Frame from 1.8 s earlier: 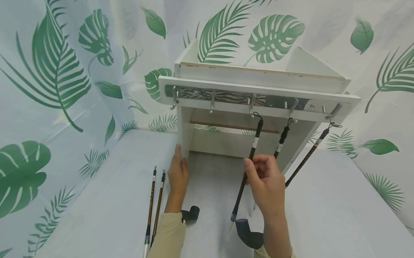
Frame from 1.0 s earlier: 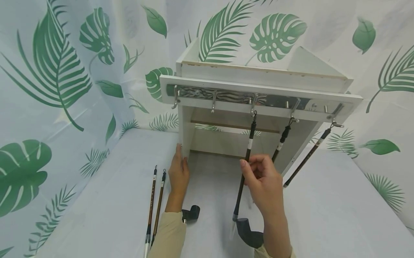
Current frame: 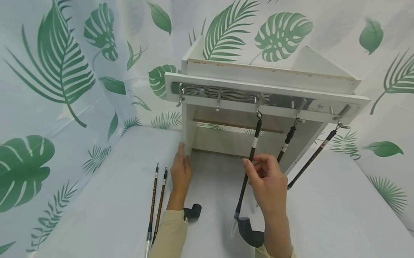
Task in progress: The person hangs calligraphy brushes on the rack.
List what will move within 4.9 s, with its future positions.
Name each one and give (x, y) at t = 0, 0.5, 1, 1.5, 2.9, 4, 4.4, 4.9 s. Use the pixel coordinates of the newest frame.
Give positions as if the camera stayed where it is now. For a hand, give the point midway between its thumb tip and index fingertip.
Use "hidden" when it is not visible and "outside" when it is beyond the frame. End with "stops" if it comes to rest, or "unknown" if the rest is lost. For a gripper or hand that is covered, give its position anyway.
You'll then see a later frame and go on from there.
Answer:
dark-handled calligraphy brush: (247, 173) (246, 173) (245, 172) (244, 171) (243, 153) stops
right hand: (255, 161) (253, 160) (252, 160) (251, 160) (247, 159) (307, 155) (339, 160) (321, 160)

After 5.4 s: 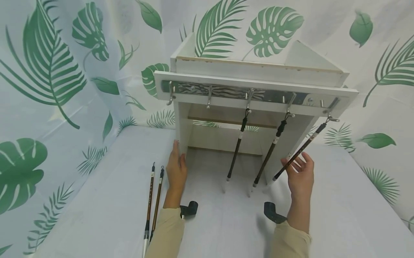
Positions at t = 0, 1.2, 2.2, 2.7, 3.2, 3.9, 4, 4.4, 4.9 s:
reddish-brown calligraphy brush: (149, 206) (149, 206) (149, 206) (147, 208) (148, 207) (146, 170) (147, 168) (149, 164) (158, 160)
left hand: (187, 147) (178, 145) (156, 182) (157, 188) (157, 196) (155, 169) (156, 167) (158, 163) (167, 162)
right hand: (300, 156) (286, 153) stops

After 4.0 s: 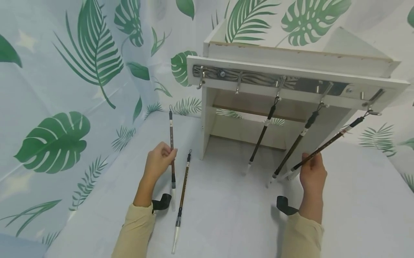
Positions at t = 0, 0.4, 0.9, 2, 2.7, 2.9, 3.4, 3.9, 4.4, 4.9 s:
reddish-brown calligraphy brush: (173, 153) (175, 149) (185, 145) (214, 140) (220, 143) (220, 143) (220, 144) (219, 144) (220, 143) (221, 141)
left hand: (181, 152) (184, 149) (193, 148) (220, 150) (225, 152) stops

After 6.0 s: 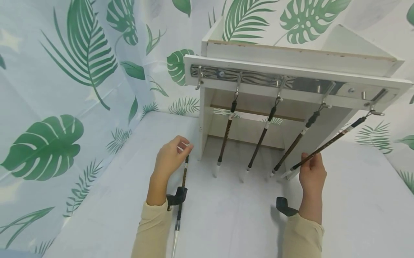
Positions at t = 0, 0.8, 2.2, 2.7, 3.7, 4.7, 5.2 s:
golden-brown calligraphy brush: (181, 200) (181, 200) (181, 199) (182, 196) (182, 175) (185, 160) (188, 146)
left hand: (199, 145) (192, 163) (193, 173) (192, 167) (194, 150) (195, 138) (195, 130)

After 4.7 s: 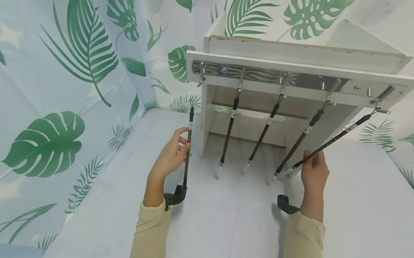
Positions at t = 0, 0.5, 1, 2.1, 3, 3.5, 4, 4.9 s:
golden-brown calligraphy brush: (187, 158) (190, 144) (193, 140) (196, 141) (197, 141) (197, 140) (196, 139) (196, 133)
left hand: (197, 135) (196, 127) (200, 127) (204, 127) (205, 126) (205, 126) (204, 128) (203, 130)

